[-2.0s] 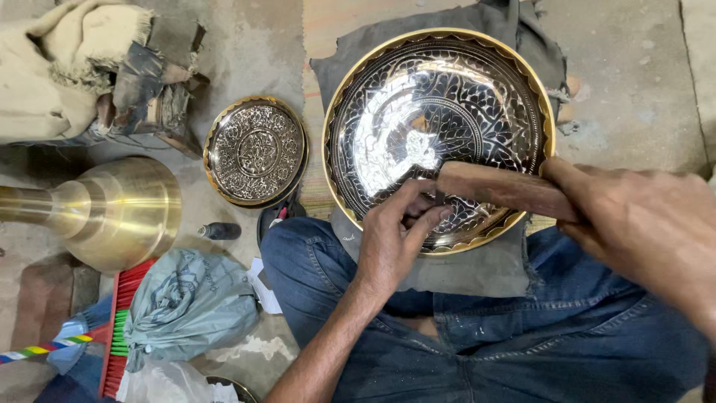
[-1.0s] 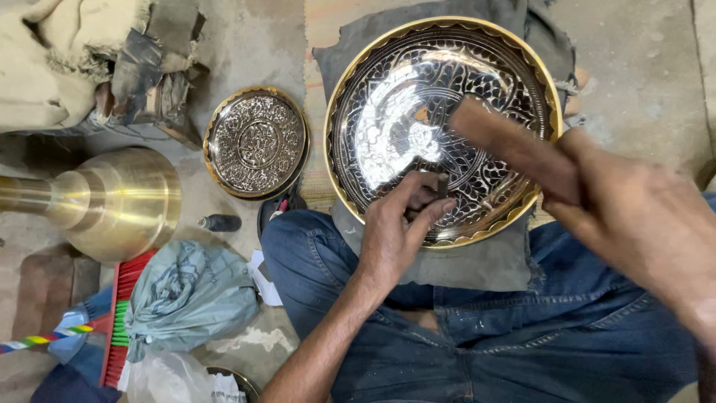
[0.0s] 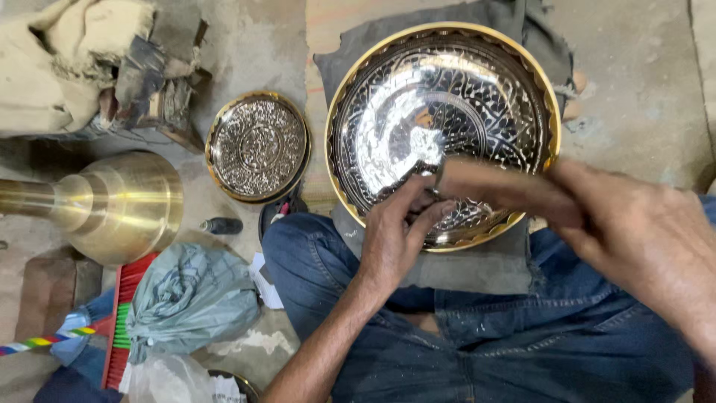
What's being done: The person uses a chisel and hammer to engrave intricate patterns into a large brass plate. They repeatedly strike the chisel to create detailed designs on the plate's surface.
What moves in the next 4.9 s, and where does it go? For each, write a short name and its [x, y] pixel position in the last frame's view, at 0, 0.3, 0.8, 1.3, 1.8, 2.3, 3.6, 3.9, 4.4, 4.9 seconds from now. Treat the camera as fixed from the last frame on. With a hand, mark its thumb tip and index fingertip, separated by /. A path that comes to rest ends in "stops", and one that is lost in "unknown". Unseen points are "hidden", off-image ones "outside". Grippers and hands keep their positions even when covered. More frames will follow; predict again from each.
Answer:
wooden mallet stick: [512, 189] [527, 159] [509, 194] [528, 180] [508, 200] [530, 185] [535, 213] [534, 205] [522, 200] [523, 199]
small metal chisel: [434, 190] [442, 188] [437, 194] [446, 190] [441, 196] [450, 193] [451, 188] [455, 189] [445, 196] [444, 198]
right hand: [557, 226]/[558, 195] [554, 218]/[571, 173] [554, 227]/[566, 195] [553, 231]/[571, 194] [549, 238]/[566, 206] [551, 245]/[571, 209] [566, 258]/[572, 211] [578, 252]/[582, 204] [571, 242]/[575, 203] [572, 235]/[574, 196]

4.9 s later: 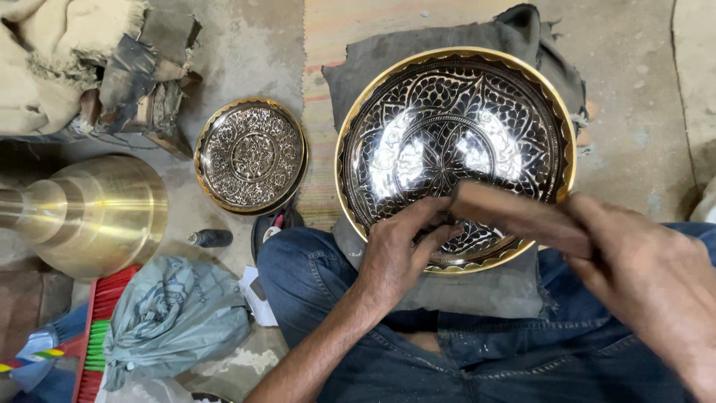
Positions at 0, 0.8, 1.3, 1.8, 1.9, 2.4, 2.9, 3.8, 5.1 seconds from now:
wooden mallet stick: [522, 217] [518, 221] [530, 212] [514, 226] [536, 214] [517, 229] [536, 221] [514, 236] [533, 191]
small metal chisel: [446, 215] [443, 217] [450, 212] [445, 218] [452, 214] [447, 220] [456, 217] hidden [462, 196]
left hand: [452, 232]/[450, 205] [446, 233]/[445, 204] [448, 234]/[446, 207] [446, 235]/[446, 205] [445, 234]/[448, 205] [446, 235]/[451, 204] [445, 237]/[449, 204] [446, 239]/[454, 206] [458, 216]/[460, 187]
right hand: [570, 254]/[572, 215] [561, 257]/[564, 219] [563, 265]/[580, 228] [565, 265]/[573, 229] [561, 264]/[576, 226] [563, 270]/[574, 238] [559, 266]/[579, 229] [557, 276]/[569, 246] [559, 239]/[575, 184]

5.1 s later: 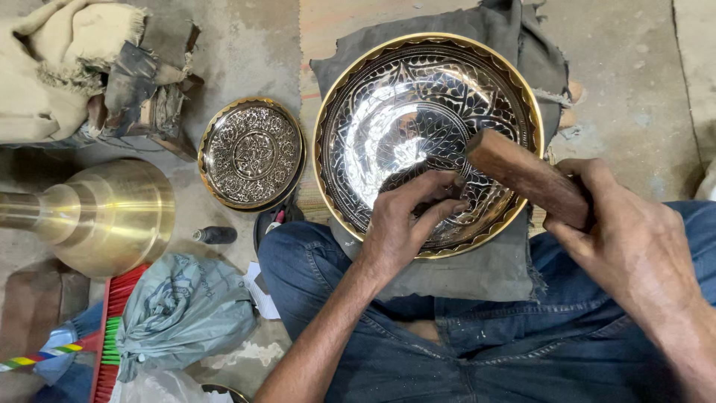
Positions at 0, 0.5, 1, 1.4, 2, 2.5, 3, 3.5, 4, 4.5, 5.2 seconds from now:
wooden mallet stick: [529, 177] [527, 178] [539, 178] [524, 189] [532, 177] [528, 190] [529, 187] [566, 174] [512, 194] [525, 191] [514, 187]
small metal chisel: [458, 185] [458, 185] [457, 184] [454, 187] [458, 182] [456, 187] [459, 186] [464, 184] [454, 192] [458, 191] [439, 180]
left hand: [454, 204]/[455, 175] [456, 207]/[454, 179] [455, 207]/[456, 177] [455, 205]/[456, 174] [456, 207]/[457, 175] [455, 205]/[461, 174] [458, 206]/[464, 174] [456, 209]/[461, 174] [456, 210]/[463, 179] [457, 210]/[463, 177] [439, 199]/[443, 174]
right hand: [557, 224]/[571, 168] [570, 211]/[576, 167] [581, 209]/[590, 184] [569, 221]/[576, 188] [567, 218]/[581, 185] [575, 221]/[584, 191] [573, 222]/[586, 195] [563, 212]/[589, 190] [555, 228]/[572, 210] [563, 223]/[576, 195] [540, 218]/[564, 179]

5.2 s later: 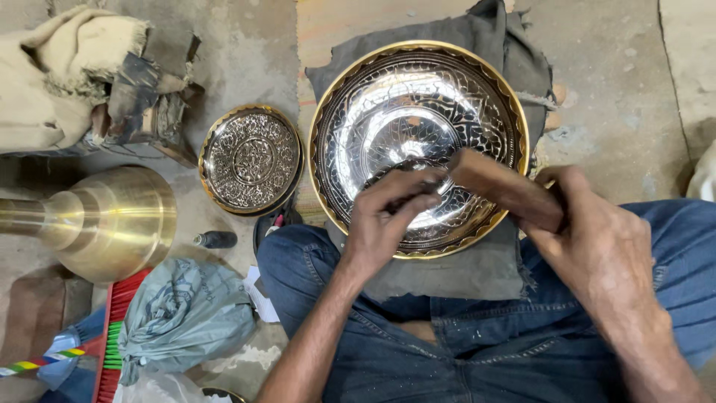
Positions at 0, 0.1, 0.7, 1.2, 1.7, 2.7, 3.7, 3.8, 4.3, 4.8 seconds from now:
wooden mallet stick: [507, 188] [544, 164] [519, 207] [511, 187] [531, 168] [508, 195] [509, 185] [510, 186] [530, 162] [519, 179]
small metal chisel: [433, 182] [419, 176] [427, 181] [432, 186] [433, 187] [430, 194] [435, 191] [435, 193] [444, 186] [445, 187]
left hand: [433, 201]/[437, 176] [420, 197]/[416, 169] [434, 206]/[426, 177] [435, 209]/[432, 180] [434, 209]/[431, 182] [435, 209]/[433, 179] [448, 208]/[442, 184] [446, 207]/[442, 183] [446, 205]/[444, 181] [451, 209]/[445, 181]
right hand: [532, 219]/[554, 180] [525, 203]/[555, 157] [519, 245]/[544, 223] [554, 236]/[566, 195] [550, 210]/[571, 178] [556, 229]/[570, 204] [563, 216]/[566, 183] [563, 216]/[566, 183] [564, 200]/[580, 177] [572, 213]/[585, 194]

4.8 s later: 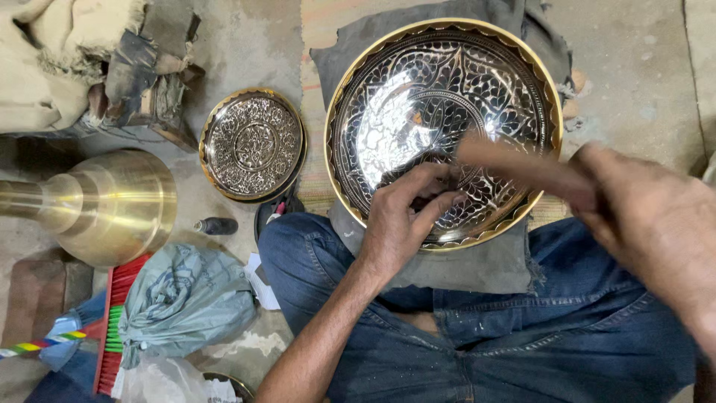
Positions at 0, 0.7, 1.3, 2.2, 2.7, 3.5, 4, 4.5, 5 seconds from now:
wooden mallet stick: [528, 170] [529, 179] [560, 139] [529, 180] [544, 163] [567, 142] [552, 149] [528, 187] [553, 178]
right hand: [581, 206]/[596, 188] [572, 205]/[581, 181] [580, 191]/[605, 163] [581, 209]/[582, 177] [584, 186]/[592, 171] [582, 193]/[608, 165] [578, 208]/[592, 182] [574, 220]/[578, 183] [567, 228]/[591, 197]

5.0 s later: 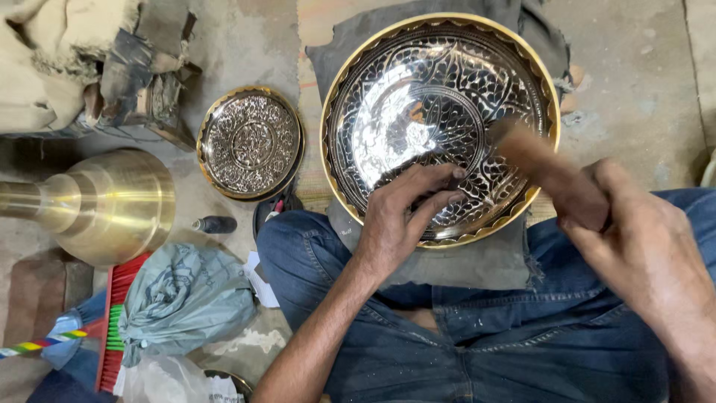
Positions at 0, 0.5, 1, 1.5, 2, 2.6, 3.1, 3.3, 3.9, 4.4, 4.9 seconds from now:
wooden mallet stick: [552, 174] [519, 191] [537, 188] [521, 196] [526, 195] [521, 178] [526, 179] [523, 182] [514, 183] [520, 185] [535, 172]
small metal chisel: [456, 176] [452, 184] [459, 179] [454, 184] [448, 169] [439, 177] [442, 176] [440, 177] [437, 178] [438, 177] [447, 171]
left hand: [453, 199]/[455, 173] [451, 196]/[456, 168] [449, 198]/[455, 166] [452, 199]/[461, 167] [445, 193]/[443, 164] stops
right hand: [566, 223]/[590, 193] [569, 234]/[580, 201] [568, 229]/[588, 197] [565, 239]/[580, 213] [563, 231]/[571, 184] [572, 208]/[575, 172] [571, 205]/[577, 178] [571, 215]/[575, 181] [561, 217]/[573, 188] [564, 218]/[567, 184] [565, 213]/[577, 179]

